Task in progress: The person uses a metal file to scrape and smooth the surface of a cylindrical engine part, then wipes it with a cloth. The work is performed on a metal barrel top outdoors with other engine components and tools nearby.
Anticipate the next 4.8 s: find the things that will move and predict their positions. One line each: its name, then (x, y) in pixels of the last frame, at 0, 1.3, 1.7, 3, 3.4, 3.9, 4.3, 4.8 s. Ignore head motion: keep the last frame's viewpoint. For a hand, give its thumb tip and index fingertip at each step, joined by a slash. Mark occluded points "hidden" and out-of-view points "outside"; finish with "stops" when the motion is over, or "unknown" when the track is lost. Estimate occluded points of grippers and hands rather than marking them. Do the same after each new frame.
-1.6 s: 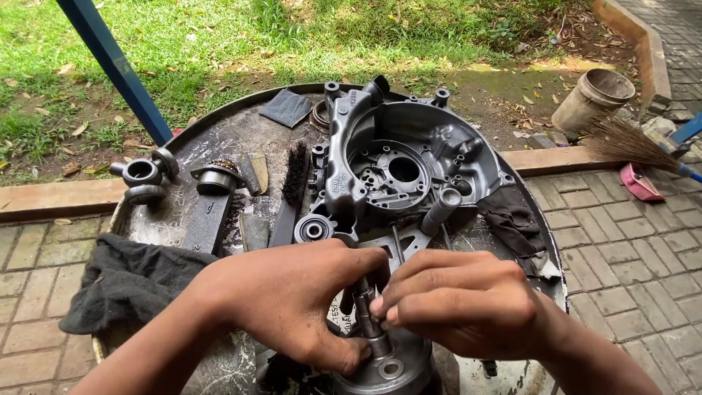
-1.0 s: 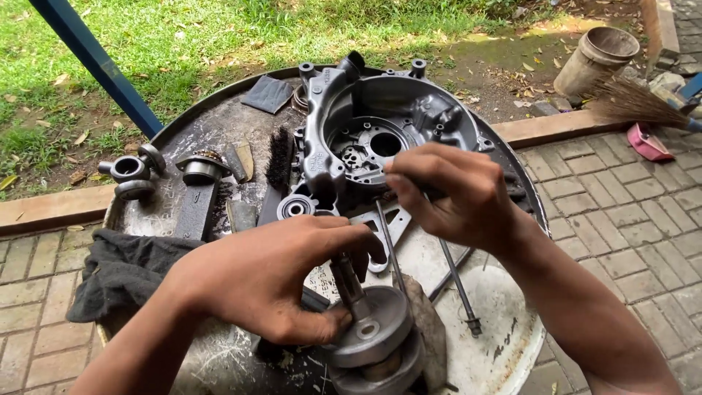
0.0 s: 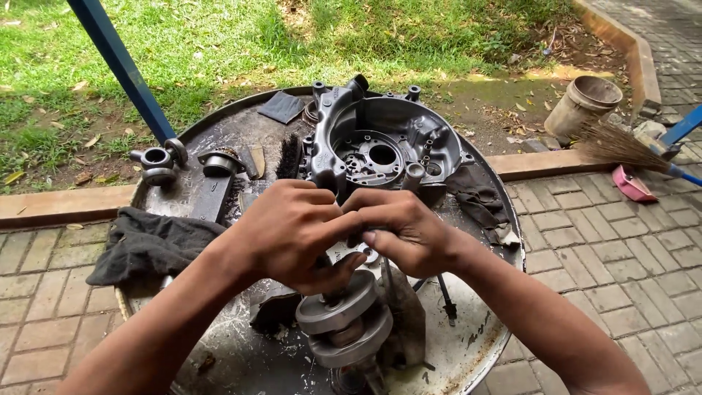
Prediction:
steel crankshaft with two round webs: (343, 316) (377, 299) (380, 298) (376, 330) (374, 304) (373, 300) (375, 301) (367, 310)
folded gray piece of sandpaper: hidden (343, 263) (345, 263) hidden (341, 266) (341, 263) (345, 258) (399, 236)
right hand: (367, 237)/(336, 233) (348, 266)/(351, 259) (349, 263)/(353, 258) (353, 256)/(348, 256) (348, 262)/(344, 260) (348, 260)/(344, 259) (350, 257)/(366, 254) (373, 245)/(373, 244)

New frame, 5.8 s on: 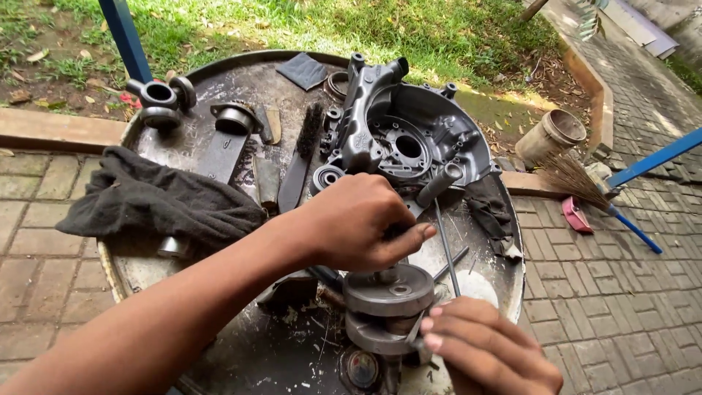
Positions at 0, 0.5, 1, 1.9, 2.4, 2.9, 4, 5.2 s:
folded gray piece of sandpaper: (420, 332) (416, 349) (417, 341) (424, 340) (412, 352) (431, 332) (414, 350) (412, 348)
left hand: (434, 234)/(384, 250) (439, 224)/(388, 252) (440, 220)/(382, 246) (438, 219)/(381, 244) (431, 224)/(388, 251) (432, 223)/(387, 245) (434, 223)/(389, 247) (435, 225)/(407, 234)
right hand: (429, 351)/(424, 338) (440, 391)/(419, 372) (426, 380)/(418, 368) (433, 384)/(417, 373) outside/(398, 385) (446, 367)/(428, 354) (428, 390)/(403, 380) (418, 379)/(401, 378)

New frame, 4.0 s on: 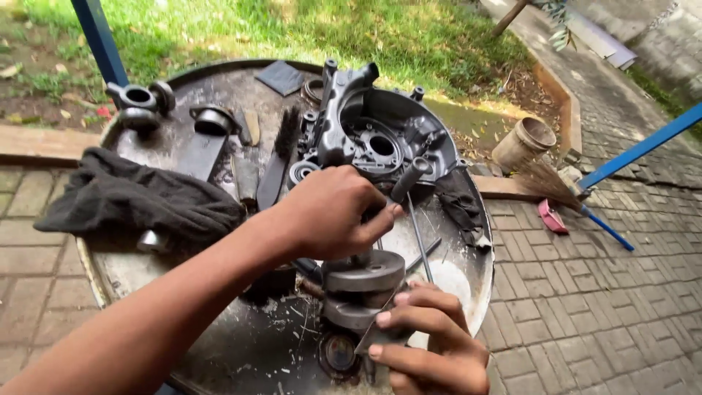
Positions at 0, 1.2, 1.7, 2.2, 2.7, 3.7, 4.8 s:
folded gray piece of sandpaper: (383, 325) (382, 324) (398, 305) (401, 304) (409, 302) (391, 324) (399, 311)
left hand: (402, 211)/(361, 235) (402, 212)/(378, 223) (387, 214)/(383, 209) (385, 215)/(385, 203) (408, 221)/(365, 241) (400, 204)/(343, 237) (401, 202)/(342, 237)
right hand: (395, 358)/(373, 354) (387, 352)/(371, 353) (399, 329)/(393, 328) (405, 343)/(394, 331) (414, 310)/(409, 307) (391, 369)/(382, 355) (413, 364)/(396, 357)

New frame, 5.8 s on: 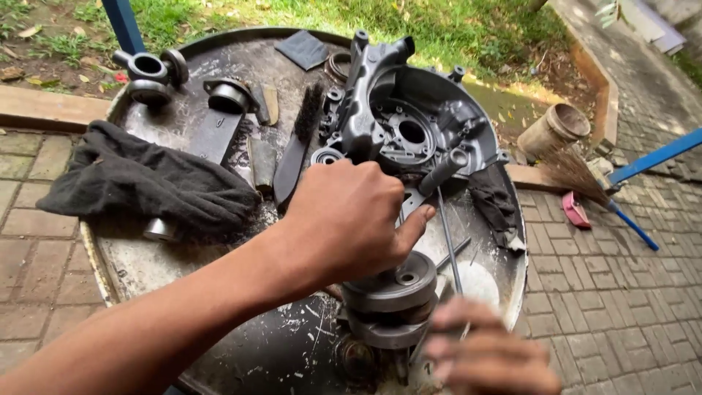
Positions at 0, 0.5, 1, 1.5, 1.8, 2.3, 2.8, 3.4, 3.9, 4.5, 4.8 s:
steel crankshaft with two round webs: (389, 296) (387, 299) (401, 288) (403, 286) (402, 286) (400, 284) (404, 286) (405, 284) (407, 284) stops
folded gray piece of sandpaper: (431, 332) (430, 327) (439, 313) (450, 311) (428, 326) (422, 326) (403, 332) (426, 339) (430, 337) (437, 330) (441, 326)
left hand: (431, 208)/(366, 241) (427, 209)/(363, 240) (441, 238)/(397, 226) (412, 244)/(423, 221) (411, 247)/(396, 232) (407, 246)/(398, 235) (412, 246)/(425, 209) (410, 246)/(424, 191) (415, 248)/(425, 209) (414, 244)/(410, 225) (409, 245)/(404, 229)
right hand: (452, 389)/(439, 370) (427, 359)/(427, 361) (418, 335)/(443, 332) (453, 318)/(470, 303) (399, 355)/(409, 352) (414, 354)/(410, 356) (381, 371)/(374, 359) (408, 376)/(401, 346) (400, 363)/(403, 350) (384, 345)/(423, 339) (445, 340)/(448, 368)

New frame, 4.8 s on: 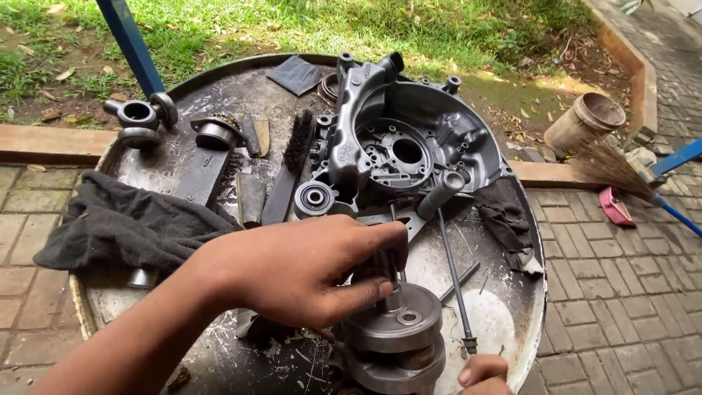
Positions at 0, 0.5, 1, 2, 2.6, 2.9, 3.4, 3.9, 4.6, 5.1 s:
folded gray piece of sandpaper: (439, 373) (446, 366) (462, 344) (464, 377) stops
left hand: (389, 293)/(387, 271) (394, 293)/(389, 274) (394, 294)/(391, 273) (410, 292)/(390, 262) (428, 293)/(420, 209) (436, 300)/(425, 221) (438, 322)/(399, 277) (436, 320)/(400, 278) (439, 328)/(399, 279) (434, 361)/(403, 281)
right hand: (455, 377)/outside (436, 393)/(441, 371) (452, 353)/(461, 350) (451, 375)/(451, 356) (452, 379)/(450, 354) stops

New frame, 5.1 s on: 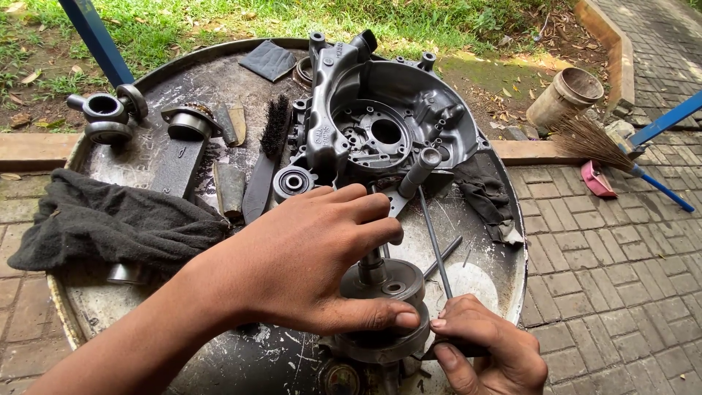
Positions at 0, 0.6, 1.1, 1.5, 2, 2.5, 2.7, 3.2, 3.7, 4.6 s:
folded gray piece of sandpaper: (450, 346) (449, 346) (450, 345) (451, 347) (426, 353) (428, 325) (433, 322) (420, 350) (415, 352) (433, 319)
left hand: (412, 328)/(382, 255) (397, 361)/(376, 259) (402, 344)/(376, 262) (404, 341)/(370, 259) (402, 342)/(368, 258) (394, 342)/(369, 263) (396, 339)/(366, 261) (398, 344)/(369, 261) (401, 339)/(369, 261) (420, 314)/(378, 259)
right hand: (438, 347)/(435, 321) (440, 348)/(436, 322) (438, 342)/(437, 322) (441, 345)/(438, 326) (422, 352)/(416, 338) (426, 337)/(428, 338) (442, 365)/(441, 352) outside/(416, 369) (414, 394)/(407, 374) (430, 365)/(430, 360)

